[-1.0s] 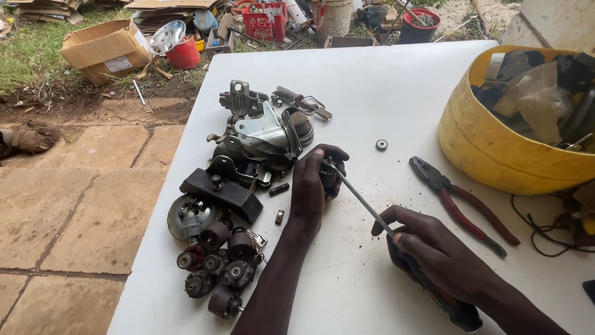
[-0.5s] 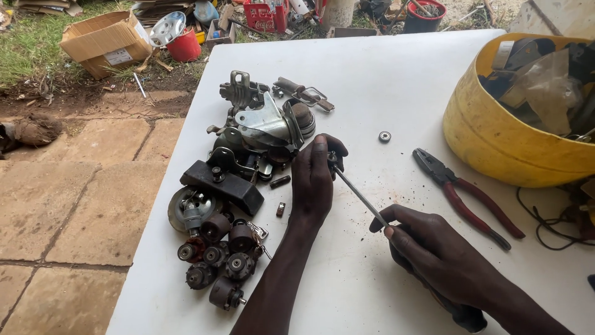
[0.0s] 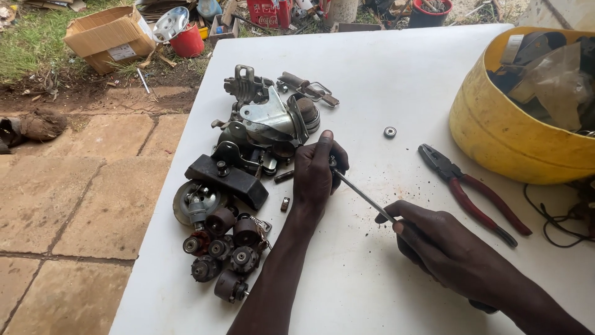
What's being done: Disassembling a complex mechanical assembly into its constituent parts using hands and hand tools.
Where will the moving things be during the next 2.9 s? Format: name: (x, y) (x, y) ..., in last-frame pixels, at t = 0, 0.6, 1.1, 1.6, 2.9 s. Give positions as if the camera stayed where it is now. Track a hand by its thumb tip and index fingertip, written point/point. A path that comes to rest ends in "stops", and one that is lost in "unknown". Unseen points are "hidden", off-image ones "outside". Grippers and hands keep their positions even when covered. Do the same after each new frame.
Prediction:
black-handled screwdriver: (409, 235) (401, 245) (401, 238) (399, 234) (397, 241)
left hand: (328, 131)/(345, 169) (312, 128)/(334, 162) (293, 133)/(333, 150) (319, 132)/(351, 160) (309, 132)/(341, 159)
right hand: (391, 225)/(399, 248) (384, 224)/(354, 223) (389, 223)/(365, 220) (391, 231)/(371, 220) (383, 225)/(363, 232)

